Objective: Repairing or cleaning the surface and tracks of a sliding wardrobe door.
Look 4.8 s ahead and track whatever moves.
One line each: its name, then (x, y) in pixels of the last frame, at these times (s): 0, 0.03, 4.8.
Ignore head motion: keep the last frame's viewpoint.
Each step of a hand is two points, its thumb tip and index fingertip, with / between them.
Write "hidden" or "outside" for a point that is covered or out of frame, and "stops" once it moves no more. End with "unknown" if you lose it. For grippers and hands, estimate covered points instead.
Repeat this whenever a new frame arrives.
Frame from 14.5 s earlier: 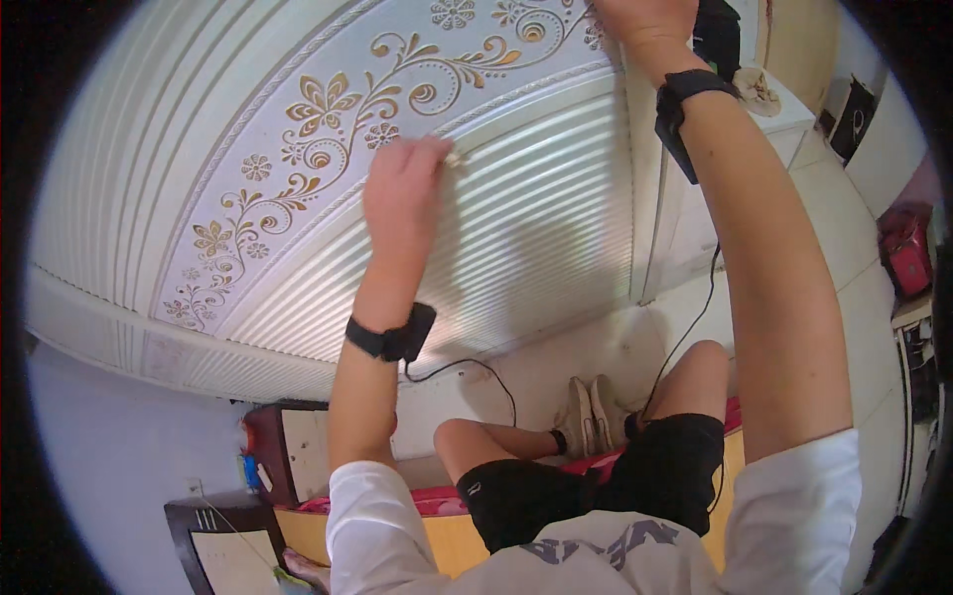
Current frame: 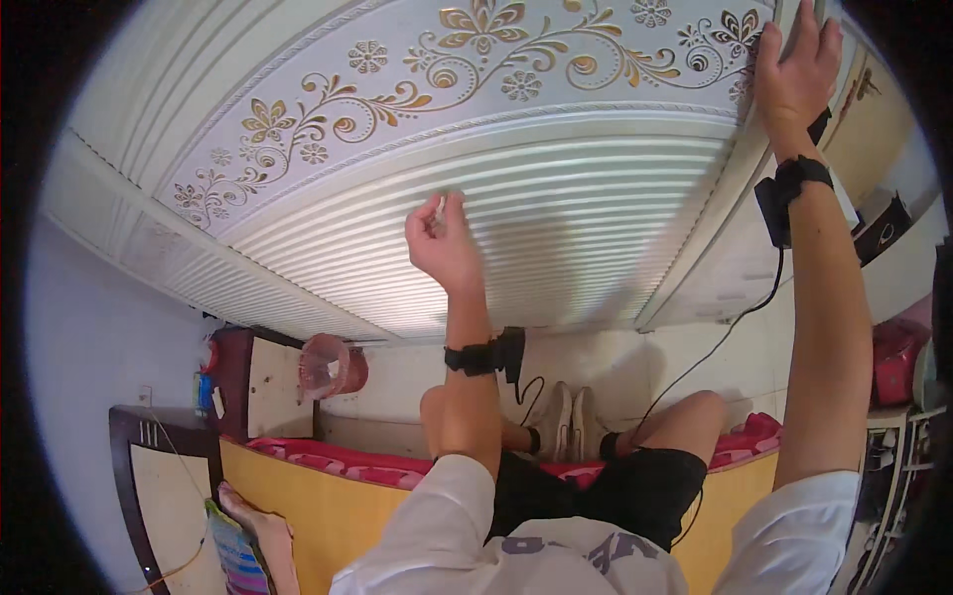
small crumpled white wipe: (441, 214) (441, 211) (590, 319)
left hand: (455, 195)/(441, 199) (451, 191)/(436, 195) (579, 317)/(582, 310)

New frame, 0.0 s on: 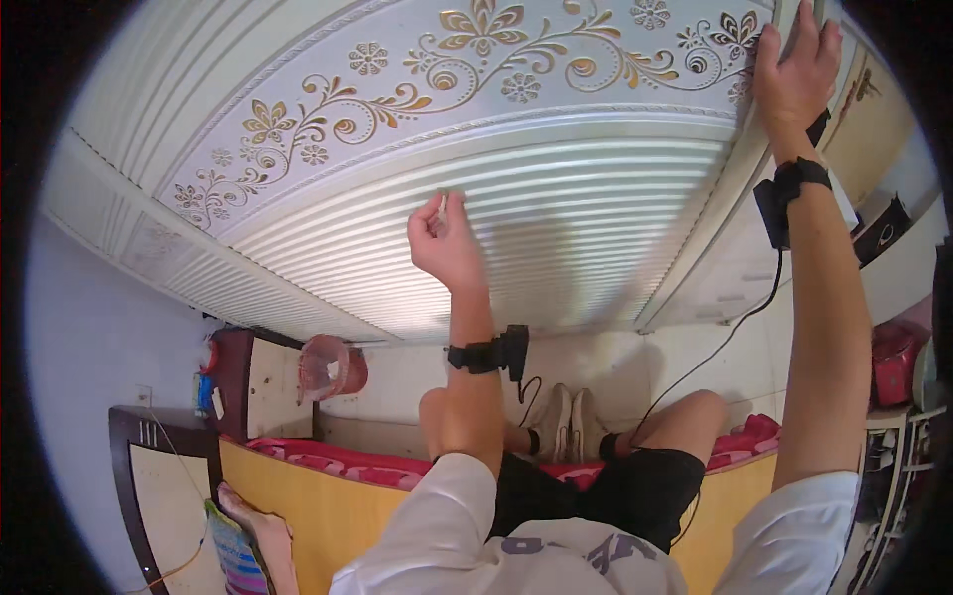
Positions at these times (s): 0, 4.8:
small crumpled white wipe: (442, 213) (591, 321)
left hand: (452, 193)/(437, 197) (580, 318)/(582, 312)

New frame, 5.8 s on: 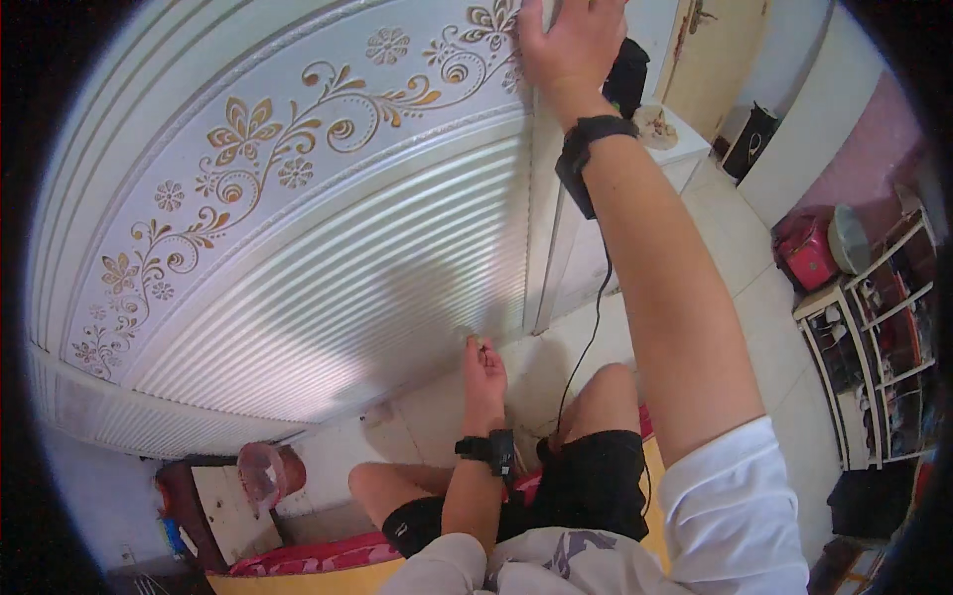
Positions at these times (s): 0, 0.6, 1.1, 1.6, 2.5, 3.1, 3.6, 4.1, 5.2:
small crumpled white wipe: (468, 335) (492, 342) (485, 342) (474, 271) hidden hidden hidden hidden hidden
left hand: (469, 338)/(476, 337) (479, 339)/(492, 340) (472, 341)/(486, 342) (467, 276)/(469, 271) unknown
right hand: (537, 5)/outside (529, 15)/outside (530, 18)/outside (542, 26)/outside (546, 26)/outside (528, 27)/outside (543, 27)/outside stops

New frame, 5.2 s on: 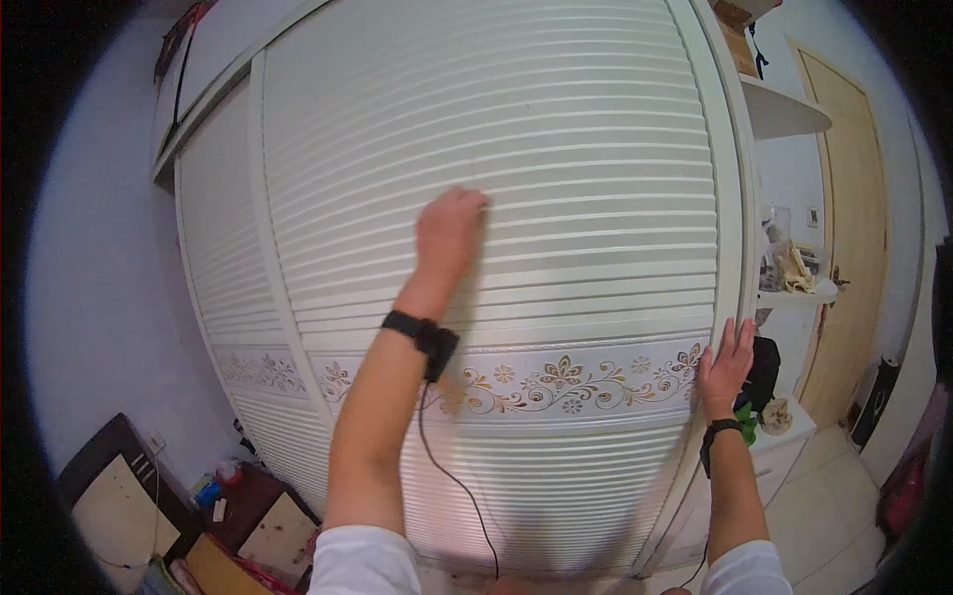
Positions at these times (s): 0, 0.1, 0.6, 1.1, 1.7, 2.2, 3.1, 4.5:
small crumpled white wipe: hidden (417, 218) (609, 177) (703, 218) (630, 289) (631, 291) (634, 294) (641, 297)
left hand: (478, 212)/(482, 204) (416, 222)/(418, 213) (610, 197)/(609, 194) (692, 240)/(691, 240) (617, 297)/(626, 288) (670, 302)/(679, 296) (630, 296)/(640, 287) (637, 295)/(650, 286)

